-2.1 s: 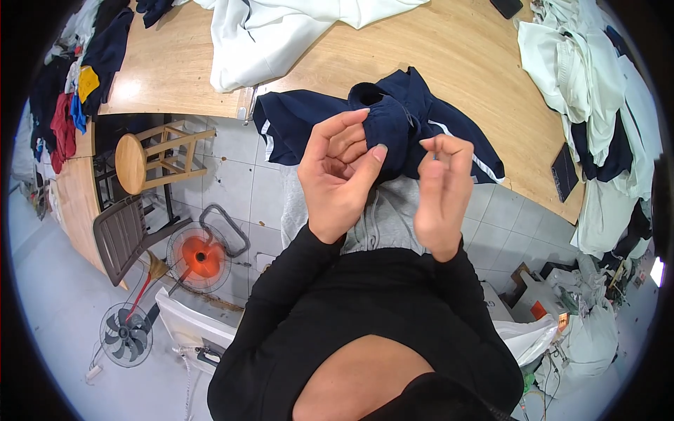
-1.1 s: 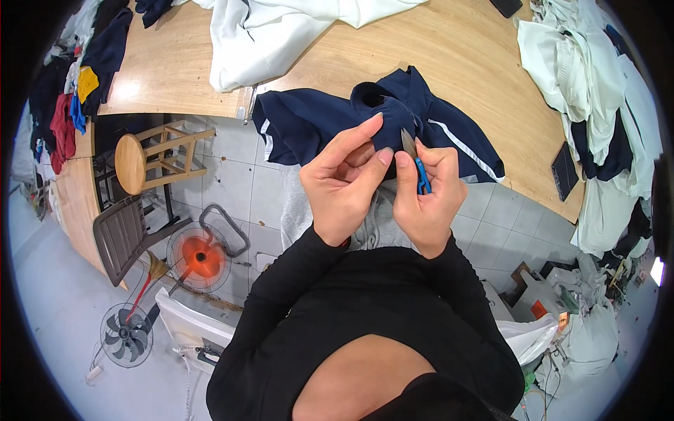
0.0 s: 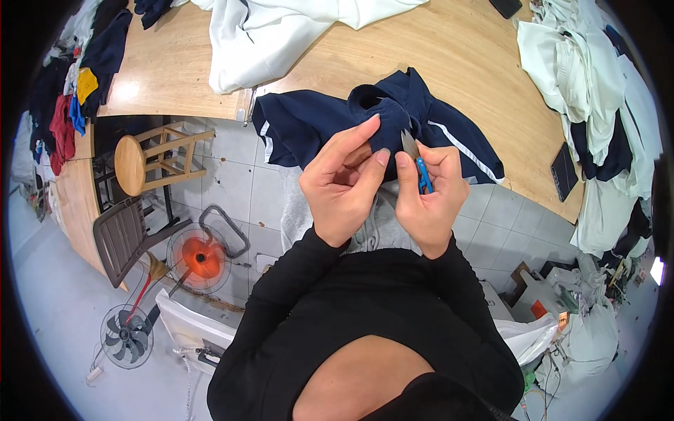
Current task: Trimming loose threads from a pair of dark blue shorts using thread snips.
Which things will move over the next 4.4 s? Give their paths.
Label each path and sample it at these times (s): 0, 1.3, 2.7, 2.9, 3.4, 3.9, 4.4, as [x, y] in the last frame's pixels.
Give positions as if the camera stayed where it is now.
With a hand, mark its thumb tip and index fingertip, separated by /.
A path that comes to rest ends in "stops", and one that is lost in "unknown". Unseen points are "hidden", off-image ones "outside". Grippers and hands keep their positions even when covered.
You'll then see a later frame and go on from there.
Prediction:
dark blue shorts: [390, 121] [411, 137] [377, 136] [376, 147] [362, 153] [363, 124] [392, 135]
blue thread snips: [418, 163] [514, 109] stops
left hand: [382, 159]/[372, 122] [370, 176]/[369, 131] [243, 155]/[261, 129] [226, 160]/[244, 132] [228, 166]/[247, 131] [334, 151]/[313, 141] [349, 147]/[338, 117]
right hand: [400, 155]/[419, 156] [470, 106]/[483, 86] [519, 145]/[528, 132] [535, 143]/[555, 138] [540, 149]/[565, 154] [478, 144]/[494, 124] [455, 148]/[436, 128]

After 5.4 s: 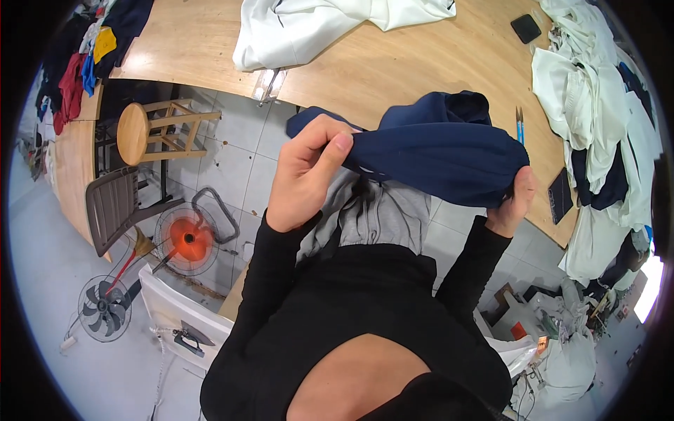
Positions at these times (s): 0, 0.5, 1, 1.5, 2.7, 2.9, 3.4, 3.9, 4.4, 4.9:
dark blue shorts: [427, 153] [389, 122] [425, 141] [390, 135] [391, 123] [386, 115] [372, 110] [369, 117] stops
blue thread snips: [520, 126] [520, 126] [520, 126] [520, 126] [522, 127] [511, 129] [456, 181] [452, 183] [445, 186] [446, 183]
left hand: [352, 140]/[356, 150] [293, 104]/[292, 98] [447, 145]/[439, 137] [352, 146]/[356, 81] [425, 150]/[428, 147] [405, 135]/[412, 139] [405, 141]/[406, 154] [404, 143]/[397, 164] stops
right hand: [529, 171]/[510, 151] [485, 134]/[489, 127] [492, 150]/[487, 142] [450, 197]/[449, 173] [515, 125]/[522, 117] [511, 133]/[514, 129] [420, 157]/[442, 132] [428, 186]/[443, 163] [421, 182]/[440, 176] [418, 180]/[439, 173]

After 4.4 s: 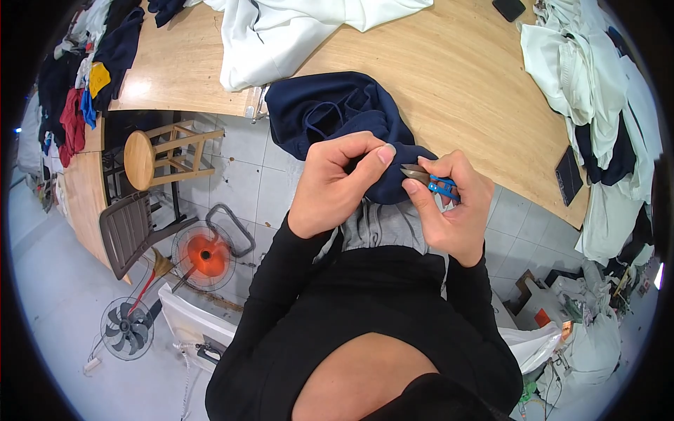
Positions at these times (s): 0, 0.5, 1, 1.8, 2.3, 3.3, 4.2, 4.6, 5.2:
dark blue shorts: [348, 124] [346, 123] [362, 130] [376, 133] [360, 131] [357, 135] [352, 136] [355, 137] [390, 135]
blue thread snips: [432, 182] [432, 178] [500, 164] [473, 167] [472, 175] [411, 241] [437, 135] [427, 159] [501, 184]
left hand: [388, 153]/[387, 163] [386, 148]/[385, 167] [340, 150]/[341, 142] [352, 153]/[346, 131] [338, 156]/[334, 114] [361, 175]/[330, 112] [322, 178]/[318, 152] [316, 148]/[325, 136] [348, 158]/[361, 143]
right hand: [409, 180]/[427, 173] [406, 179]/[427, 169] [482, 152]/[481, 148] [476, 139]/[471, 142] [436, 159]/[438, 147] [389, 232]/[384, 218] [420, 126]/[422, 124] [412, 163]/[411, 155] [488, 153]/[503, 156]

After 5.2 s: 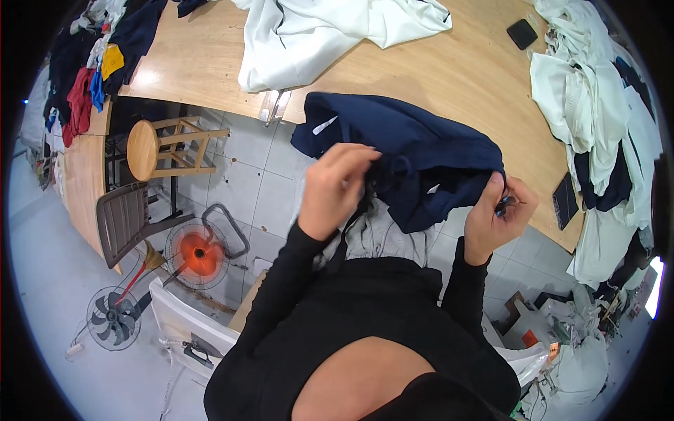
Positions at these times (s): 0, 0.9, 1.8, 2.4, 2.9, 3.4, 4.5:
dark blue shorts: [405, 153] [382, 142] [378, 143] [380, 144] [387, 143] [386, 145] [428, 140]
blue thread snips: [504, 206] [488, 169] [452, 164] [464, 166] [473, 164] [467, 178] [597, 206]
left hand: [363, 171]/[377, 157] [309, 131]/[301, 127] [333, 155]/[344, 142] [344, 168]/[350, 159] [352, 146]/[352, 135] [338, 139]/[334, 122] [283, 98]/[279, 61]
right hand: [494, 176]/[507, 180] [471, 145]/[476, 143] [424, 153]/[426, 149] [445, 152]/[442, 146] [454, 152]/[450, 147] [446, 161]/[452, 155] [594, 154]/[603, 164]

